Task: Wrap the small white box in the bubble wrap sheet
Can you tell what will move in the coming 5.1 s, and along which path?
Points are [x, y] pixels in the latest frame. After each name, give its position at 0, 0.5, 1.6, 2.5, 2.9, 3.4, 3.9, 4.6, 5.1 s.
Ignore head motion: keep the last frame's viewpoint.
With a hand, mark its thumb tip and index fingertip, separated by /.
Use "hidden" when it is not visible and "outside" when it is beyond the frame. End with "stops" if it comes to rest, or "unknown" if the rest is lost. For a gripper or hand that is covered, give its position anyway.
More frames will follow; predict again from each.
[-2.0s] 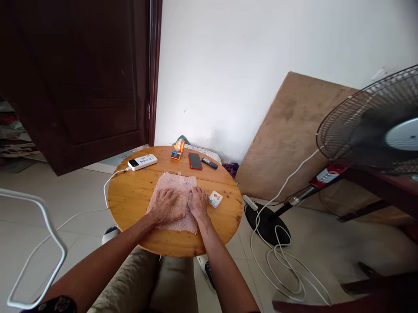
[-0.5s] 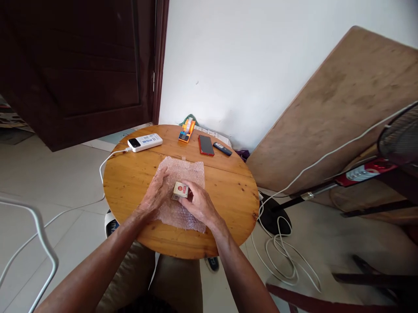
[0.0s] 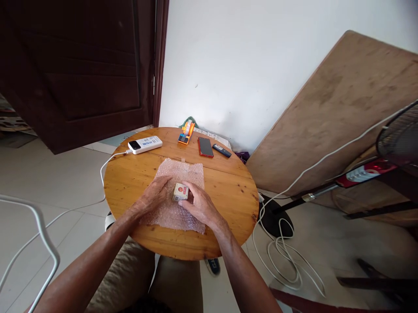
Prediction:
small white box: [181, 192] [184, 192] [184, 192] [185, 192] [188, 188] [189, 196] [189, 196] [181, 197] [182, 196]
pink bubble wrap sheet: [180, 195] [181, 197] [183, 188] [183, 190] [187, 181] [186, 183] [186, 187] [183, 183] [178, 185]
left hand: [163, 189]/[172, 178] [167, 188]/[171, 183] [168, 216]/[179, 207] [171, 212]/[177, 215] [178, 191]/[181, 193] [182, 191]/[182, 193] [181, 196]/[182, 194] [174, 190]/[177, 186] [156, 193]/[150, 187]
right hand: [183, 201]/[181, 183] [202, 173]/[202, 166] [198, 216]/[191, 220] [189, 197]/[182, 185] [198, 198]/[195, 183] [195, 191]/[198, 194] [196, 193]/[197, 197] [184, 209]/[181, 197] [181, 204]/[178, 197]

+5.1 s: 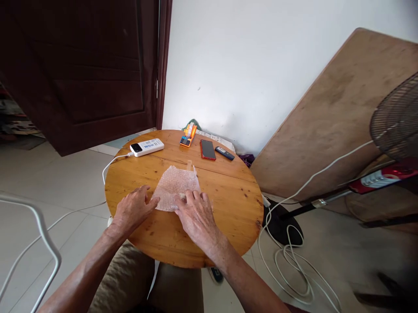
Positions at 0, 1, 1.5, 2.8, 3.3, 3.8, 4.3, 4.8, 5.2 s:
small white box: [181, 199] [187, 202] [190, 203] [189, 205] stops
pink bubble wrap sheet: [178, 188] [184, 185] [189, 191] [191, 193] [190, 191] [189, 190] [188, 188] stops
left hand: [155, 196]/[150, 190] [181, 207]/[184, 210] [180, 212]/[188, 203] [180, 210]/[186, 210] [182, 212]/[184, 211] [184, 212]/[192, 211] [181, 213]/[190, 211] [181, 209]/[186, 208] [182, 207]/[187, 209]
right hand: [181, 207]/[177, 200] [191, 211]/[184, 190] [200, 202]/[195, 191] [200, 201]/[204, 209] [195, 197]/[198, 193] [192, 193]/[195, 187] [190, 191]/[191, 184] [190, 214]/[194, 191] [195, 204]/[193, 197]

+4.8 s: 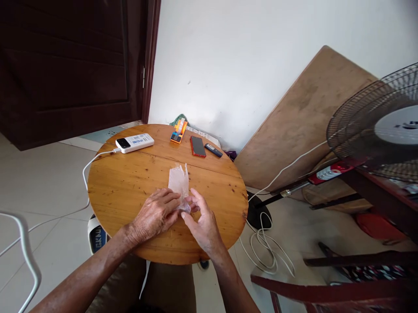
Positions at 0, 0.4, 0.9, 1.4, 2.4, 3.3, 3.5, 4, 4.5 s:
right hand: [186, 212]/[190, 189] [191, 202]/[188, 195] [187, 203]/[184, 191] [188, 207]/[185, 196] [184, 179]/[188, 184] [185, 177]/[185, 186] [185, 178]/[183, 186] [183, 184]/[177, 184] [182, 172]/[184, 174]

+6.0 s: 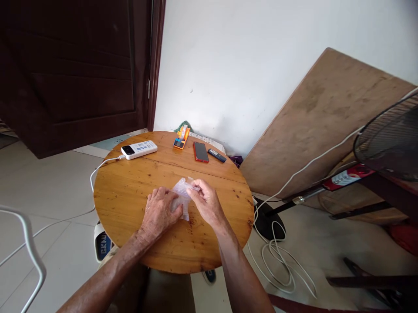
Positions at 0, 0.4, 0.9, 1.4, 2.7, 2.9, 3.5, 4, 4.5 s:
pink bubble wrap sheet: [182, 197] [179, 206] [180, 210] [180, 209] [178, 207] stops
left hand: [177, 204]/[177, 198] [175, 205]/[176, 186] [172, 210]/[180, 203] [178, 213]/[181, 203] [179, 203]/[177, 186] [179, 203]/[178, 184] [179, 201]/[178, 186] [177, 199]/[178, 186] [176, 195]/[178, 186]
right hand: [189, 189]/[190, 191] [186, 209]/[184, 210] [185, 221]/[179, 222] [186, 217]/[182, 216] [183, 203]/[189, 186] [183, 193]/[186, 182] [183, 189]/[183, 178] [185, 196]/[181, 184] [184, 200]/[178, 201]

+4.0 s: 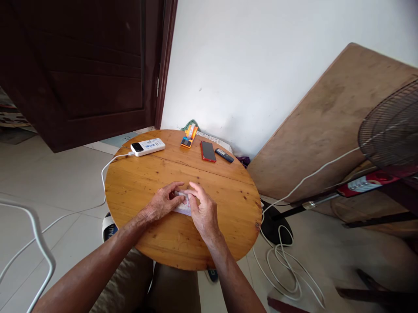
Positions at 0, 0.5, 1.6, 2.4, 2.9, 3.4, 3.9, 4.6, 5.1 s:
left hand: [184, 197]/[184, 184] [183, 194]/[185, 184] [182, 194]/[183, 182] [182, 194]/[183, 183] [179, 191]/[181, 182] [178, 193]/[177, 180] stops
right hand: [192, 195]/[188, 183] [191, 198]/[185, 200] [188, 209]/[180, 200] [188, 209]/[177, 203] [202, 205]/[196, 194] [188, 212]/[194, 187] [186, 211]/[192, 188] [188, 207]/[194, 190] [188, 207]/[191, 191]

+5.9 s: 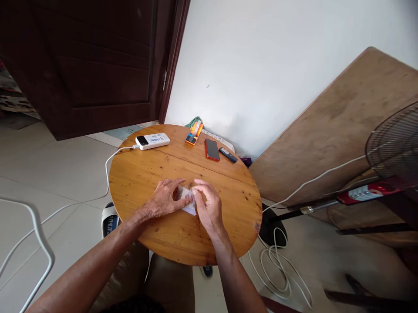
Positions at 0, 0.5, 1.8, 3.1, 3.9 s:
pink bubble wrap sheet: [187, 201] [190, 191] [194, 190] [190, 187] [188, 182]
left hand: [188, 200]/[186, 181] [186, 203]/[190, 174] [190, 198]/[189, 187] [167, 181]/[167, 185] [180, 184]/[181, 173]
right hand: [197, 190]/[191, 192] [205, 168]/[200, 168] [203, 166]/[206, 162] [208, 177]/[207, 174] [205, 175]/[195, 179]

